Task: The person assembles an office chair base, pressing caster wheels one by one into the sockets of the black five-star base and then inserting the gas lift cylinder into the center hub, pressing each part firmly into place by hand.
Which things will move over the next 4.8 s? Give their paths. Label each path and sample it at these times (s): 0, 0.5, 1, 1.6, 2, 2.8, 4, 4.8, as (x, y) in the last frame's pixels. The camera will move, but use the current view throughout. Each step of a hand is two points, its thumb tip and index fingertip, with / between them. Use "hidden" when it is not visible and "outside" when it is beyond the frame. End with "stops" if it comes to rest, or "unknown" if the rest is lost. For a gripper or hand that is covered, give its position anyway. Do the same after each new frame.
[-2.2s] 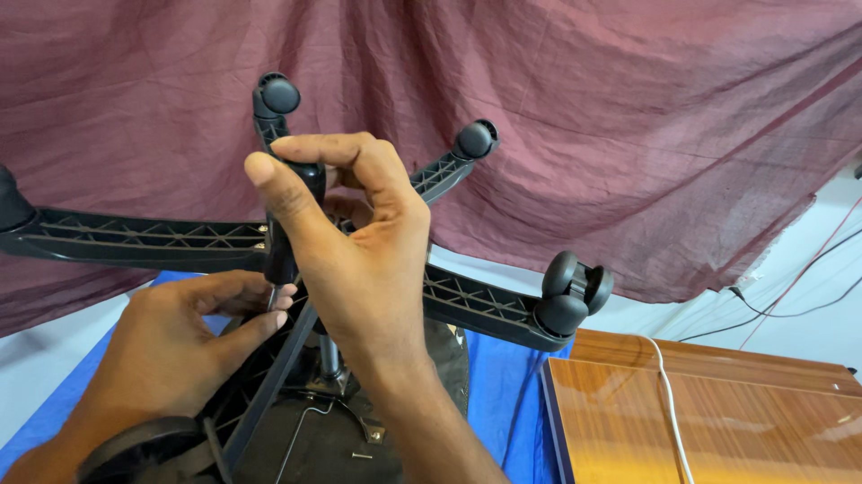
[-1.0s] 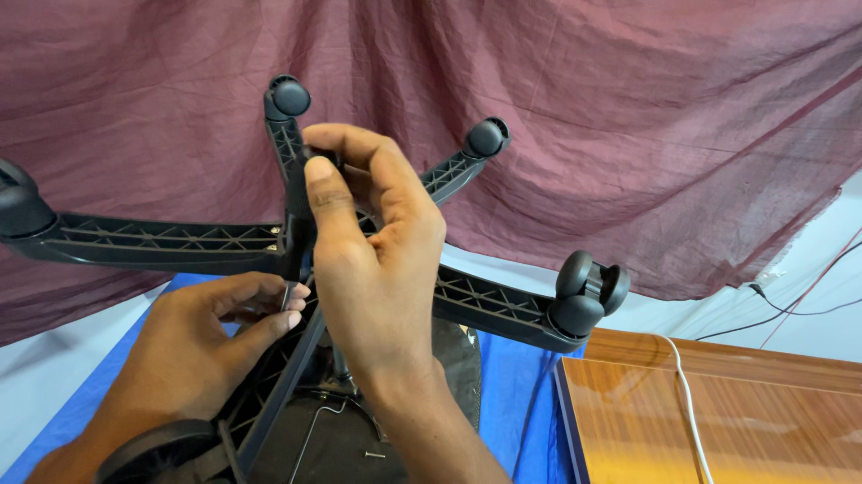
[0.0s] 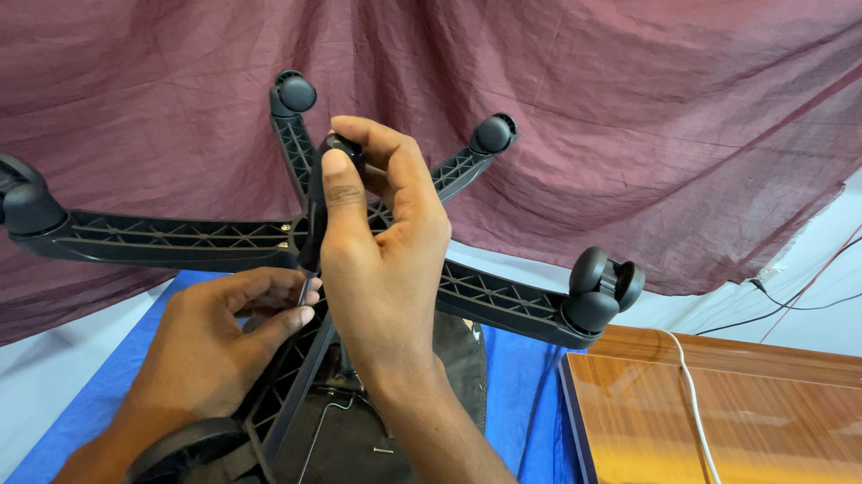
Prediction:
black-handled screwdriver: (317, 226) (320, 222) (318, 234) (321, 223) (310, 215) (334, 208) (319, 229) (330, 203)
left hand: (309, 308)/(310, 277) (307, 307)/(312, 282) (310, 311)/(312, 285) (310, 310)/(313, 281) (306, 305)/(315, 277) (310, 310)/(311, 287) (322, 306)/(316, 305) (317, 304)/(318, 290)
right hand: (326, 152)/(330, 127) (337, 149)/(350, 121) (309, 145)/(332, 133) (314, 131)/(341, 129) (322, 132)/(324, 128) (307, 144)/(334, 136) (325, 138)/(336, 131) (317, 153)/(336, 134)

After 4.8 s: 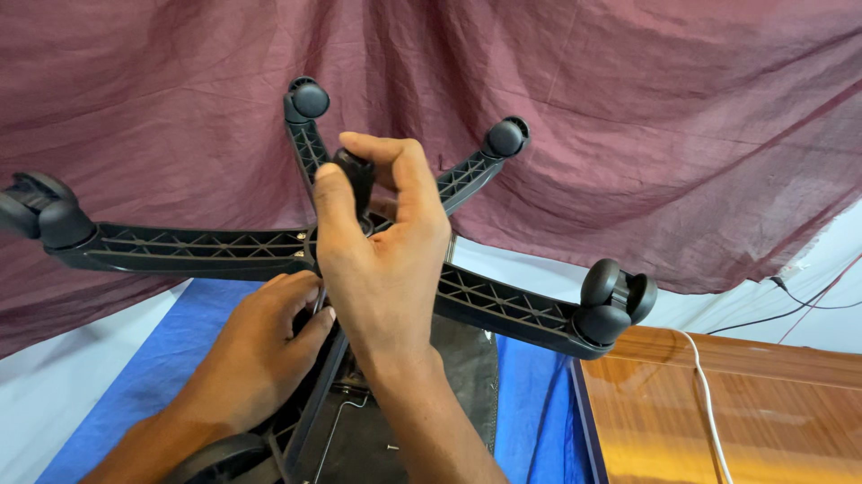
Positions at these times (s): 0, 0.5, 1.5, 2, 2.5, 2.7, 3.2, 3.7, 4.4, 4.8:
black-handled screwdriver: (342, 215) (334, 222) (337, 231) (338, 239) (338, 246) (335, 242) (340, 241) (339, 243) (333, 241) (334, 237)
right hand: (329, 171)/(346, 150) (334, 171)/(347, 149) (342, 157)/(346, 135) (330, 157)/(344, 148) (323, 163)/(344, 161) (342, 170)/(352, 152) (344, 177)/(357, 149) (343, 171)/(351, 156) stops

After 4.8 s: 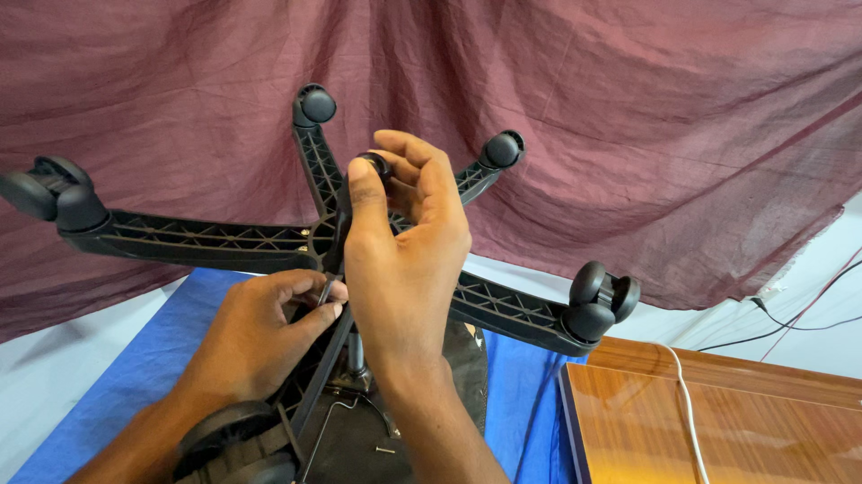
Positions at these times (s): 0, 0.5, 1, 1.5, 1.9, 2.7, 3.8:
left hand: (335, 306)/(339, 288) (338, 310)/(341, 291) (341, 313)/(344, 293) (341, 313)/(339, 276) (345, 297)/(351, 269) (330, 318)/(363, 262) (345, 295)/(355, 288)
right hand: (360, 163)/(374, 145) (351, 160)/(362, 152) (342, 160)/(356, 156) (340, 165)/(368, 159) (361, 173)/(367, 158) (345, 167)/(370, 154) (366, 174)/(372, 157)

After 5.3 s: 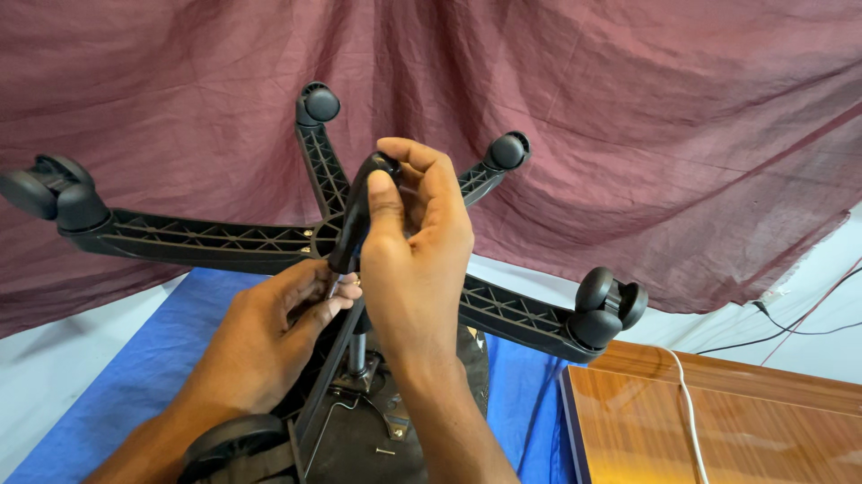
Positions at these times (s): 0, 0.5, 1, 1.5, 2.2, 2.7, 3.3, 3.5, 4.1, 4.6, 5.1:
black-handled screwdriver: (352, 231) (356, 234) (353, 234) (351, 237) (354, 232) (360, 232) (351, 232) (350, 238) (369, 229) (376, 248) (385, 244)
left hand: (340, 305)/(357, 271) (338, 311)/(354, 274) (338, 311)/(357, 276) (337, 313)/(356, 277) (335, 313)/(356, 276) (335, 313)/(356, 280) (328, 319)/(333, 241) (325, 329)/(316, 253) (327, 319)/(321, 289) (339, 328)/(344, 293) (331, 341)/(350, 305)
right hand: (375, 170)/(378, 149) (373, 171)/(396, 146) (357, 164)/(374, 140) (355, 169)/(369, 149) (383, 174)/(393, 139) (380, 178)/(403, 135) (376, 176)/(367, 145) (357, 175)/(372, 156) (373, 171)/(411, 128) (378, 183)/(403, 160) (413, 181)/(410, 156)

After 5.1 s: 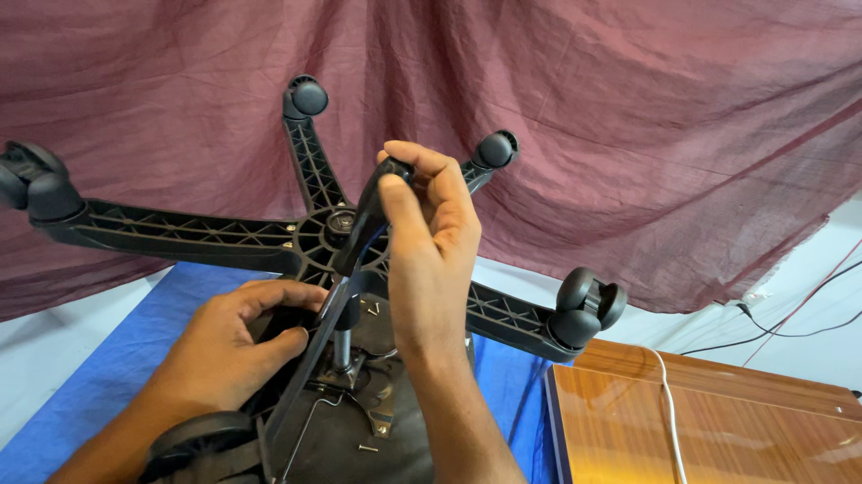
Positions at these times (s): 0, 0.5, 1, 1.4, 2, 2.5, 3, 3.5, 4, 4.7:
right hand: (388, 173)/(385, 147) (390, 168)/(380, 144) (398, 180)/(392, 153) (380, 168)/(395, 142) (379, 161)/(390, 157) (377, 169)/(393, 164) (388, 162)/(401, 157) (383, 145)/(388, 136) (388, 156)/(408, 156) (383, 172)/(385, 155)

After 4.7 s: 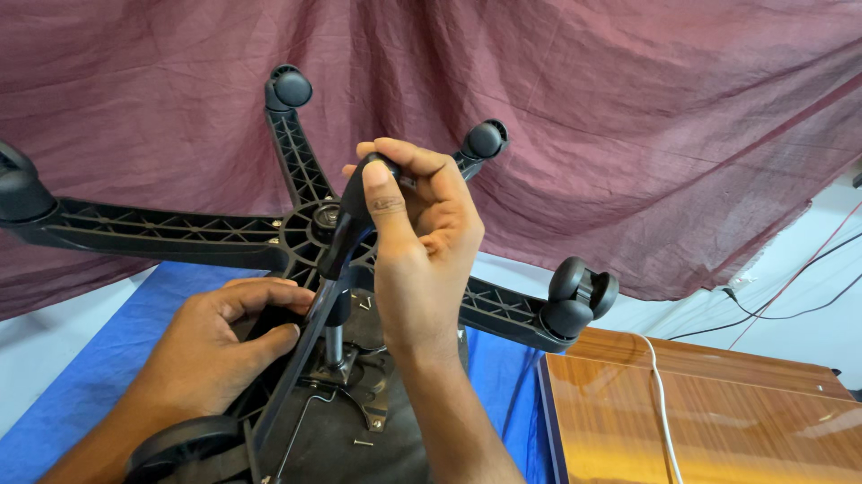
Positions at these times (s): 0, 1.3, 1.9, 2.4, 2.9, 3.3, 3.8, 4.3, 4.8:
left hand: (301, 330)/(315, 300) (272, 298)/(286, 313) (288, 300)/(309, 306) (293, 312)/(312, 299) (325, 317)/(317, 306) (332, 312)/(331, 283) (330, 309)/(325, 282) (327, 313)/(326, 288) (329, 307)/(325, 276)
right hand: (374, 166)/(376, 148) (346, 163)/(374, 153) (370, 163)/(385, 144) (348, 155)/(382, 150) (364, 163)/(381, 151) (378, 166)/(370, 152) (379, 153)/(370, 149) (369, 162)/(372, 144) (378, 163)/(385, 136)

